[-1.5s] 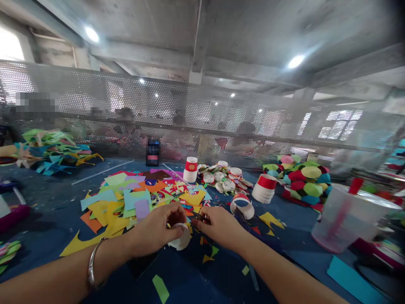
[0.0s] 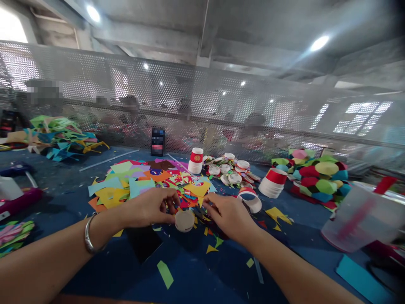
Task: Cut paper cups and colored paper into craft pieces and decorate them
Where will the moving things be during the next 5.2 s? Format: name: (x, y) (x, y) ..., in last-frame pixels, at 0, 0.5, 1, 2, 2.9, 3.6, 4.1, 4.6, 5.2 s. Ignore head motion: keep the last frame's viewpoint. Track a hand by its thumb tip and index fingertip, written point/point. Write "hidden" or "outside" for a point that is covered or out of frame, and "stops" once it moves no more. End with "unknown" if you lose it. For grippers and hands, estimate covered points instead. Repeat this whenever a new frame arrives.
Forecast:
purple paper piece: (144, 191) (147, 201) (159, 183) (168, 183) (165, 175) (169, 184) (168, 184) (169, 185) (169, 188)
small scissors: (202, 212) (200, 213) (201, 214) (208, 202) (204, 199) (199, 198) stops
left hand: (175, 219)/(178, 205) (149, 198)/(146, 189) (158, 182)/(158, 180) (177, 187)/(177, 180) (170, 180)/(167, 175) (179, 187)/(176, 183) (180, 187)/(177, 183) (180, 188)/(176, 185) (182, 190)/(178, 183)
right hand: (206, 203)/(205, 205) (206, 206)/(207, 210) (208, 221)/(211, 222) (210, 197)/(211, 199) (203, 191)/(201, 194) (198, 198)/(196, 200) stops

